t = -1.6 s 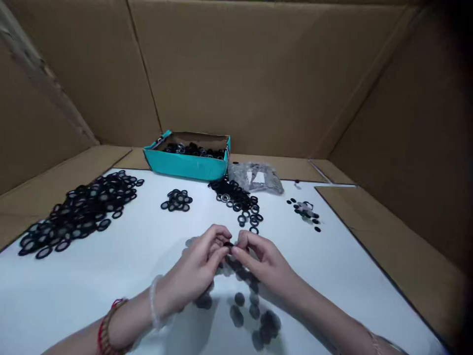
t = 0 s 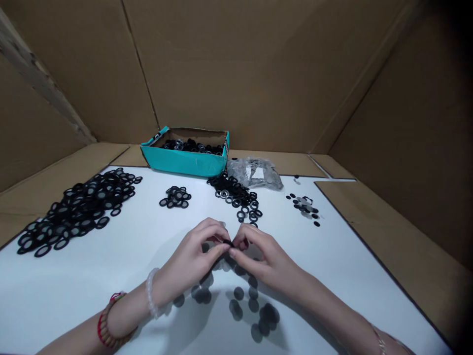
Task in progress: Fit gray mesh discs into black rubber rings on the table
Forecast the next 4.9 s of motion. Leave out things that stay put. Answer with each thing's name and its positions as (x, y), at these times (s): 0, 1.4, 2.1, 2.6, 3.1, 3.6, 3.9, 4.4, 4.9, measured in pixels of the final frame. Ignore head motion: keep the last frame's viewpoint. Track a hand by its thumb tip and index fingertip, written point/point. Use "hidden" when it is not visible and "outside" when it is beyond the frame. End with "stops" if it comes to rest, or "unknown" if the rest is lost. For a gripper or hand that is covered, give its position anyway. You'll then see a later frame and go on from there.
black rubber ring: hidden hidden hidden hidden hidden hidden hidden (276, 199) (217, 220)
left hand: (226, 243)/(233, 246) (227, 241)/(230, 243) (233, 241)/(232, 244) (232, 234)/(229, 230) (229, 237)/(226, 229) (227, 240)/(221, 234) (225, 229)/(226, 231) (205, 225)/(209, 224) (164, 197)/(174, 191)
right hand: (233, 248)/(240, 254) (233, 245)/(241, 256) (234, 240)/(242, 252) (235, 233)/(242, 246) (231, 240)/(237, 256) (229, 244)/(241, 258) (233, 234)/(243, 251) (278, 203)/(279, 205) (217, 219)/(217, 224)

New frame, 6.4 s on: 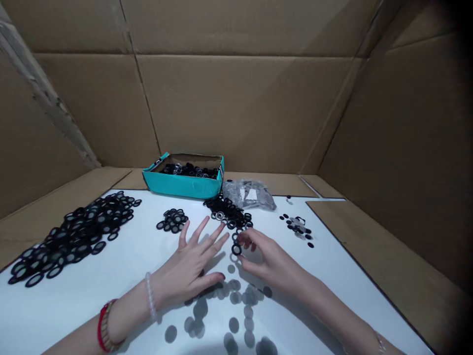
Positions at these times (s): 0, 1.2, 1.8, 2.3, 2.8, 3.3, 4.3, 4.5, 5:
black rubber ring: (236, 249) (224, 263) (214, 254) (217, 259) (221, 265) (220, 262) (216, 258) (214, 262) (220, 259)
gray mesh disc: hidden hidden hidden (232, 270) (225, 264) (221, 264) hidden hidden hidden
left hand: (224, 277)/(232, 237) (212, 247)/(218, 239) (215, 251)/(218, 249) (218, 257)/(219, 253) (225, 270)/(228, 259) (223, 261)/(219, 251) (220, 264)/(220, 253) (212, 262)/(218, 262) (220, 262)/(220, 252)
right hand: (244, 257)/(238, 246) (232, 272)/(230, 255) (238, 282)/(232, 284) (237, 275)/(227, 266) (226, 264)/(228, 249) (225, 260)/(234, 274) (220, 264)/(223, 267) (220, 267)/(225, 271) (223, 264)/(228, 275)

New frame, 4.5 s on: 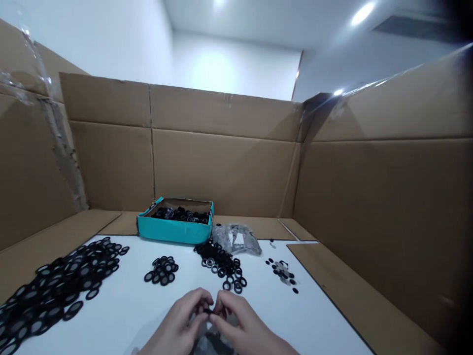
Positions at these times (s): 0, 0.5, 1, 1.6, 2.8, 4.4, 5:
black rubber ring: (209, 313) (215, 307) (213, 308) (217, 320) (215, 314) (217, 306) (216, 315)
left hand: (207, 313)/(213, 311) (216, 309)/(215, 300) (213, 308)/(213, 300) (214, 320)/(219, 318) (219, 316)/(218, 309) (217, 306)/(217, 304) (219, 317)/(216, 309)
right hand: (215, 319)/(219, 323) (218, 313)/(223, 326) (219, 315)/(223, 327) (220, 327)/(232, 342) (219, 316)/(233, 338) (220, 311)/(228, 331) (218, 317)/(231, 335)

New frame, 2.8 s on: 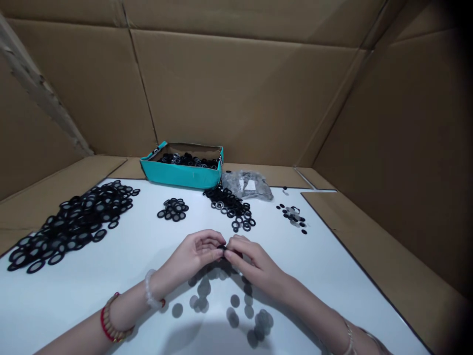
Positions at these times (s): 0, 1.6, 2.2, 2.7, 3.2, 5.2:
left hand: (227, 252)/(226, 245) (225, 243)/(225, 240) (227, 250)/(224, 244) (229, 248)/(224, 246) (224, 240)/(226, 239) unknown
right hand: (227, 251)/(241, 267) (228, 246)/(236, 261) (226, 250)/(238, 263) (227, 255)/(238, 266) (231, 239)/(239, 259) unknown

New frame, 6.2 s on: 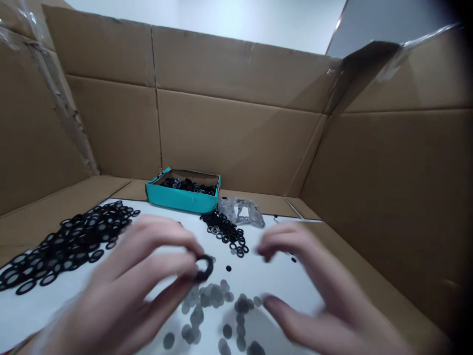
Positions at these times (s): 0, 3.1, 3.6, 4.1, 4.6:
black rubber ring: (202, 267) hidden hidden hidden (217, 265)

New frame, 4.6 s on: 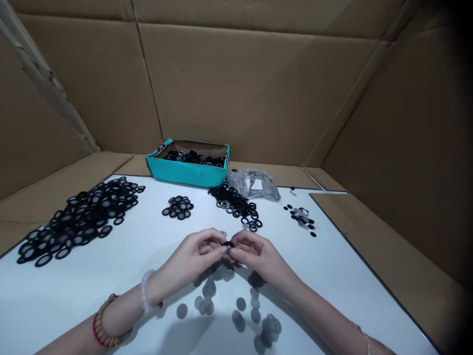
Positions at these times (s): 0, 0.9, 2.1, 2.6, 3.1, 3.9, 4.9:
black rubber ring: hidden hidden hidden hidden hidden (237, 237) (229, 253)
left hand: (230, 250)/(231, 249) (229, 242)/(228, 248) (221, 245)/(227, 252) (227, 249)/(231, 251) (230, 246)/(234, 246) (197, 219)/(204, 215) (226, 253)/(227, 245)
right hand: (231, 250)/(233, 247) (230, 243)/(231, 253) (234, 252)/(242, 262) (232, 255)/(241, 266) (234, 253)/(238, 261) (241, 237)/(247, 250) (235, 259)/(246, 273)

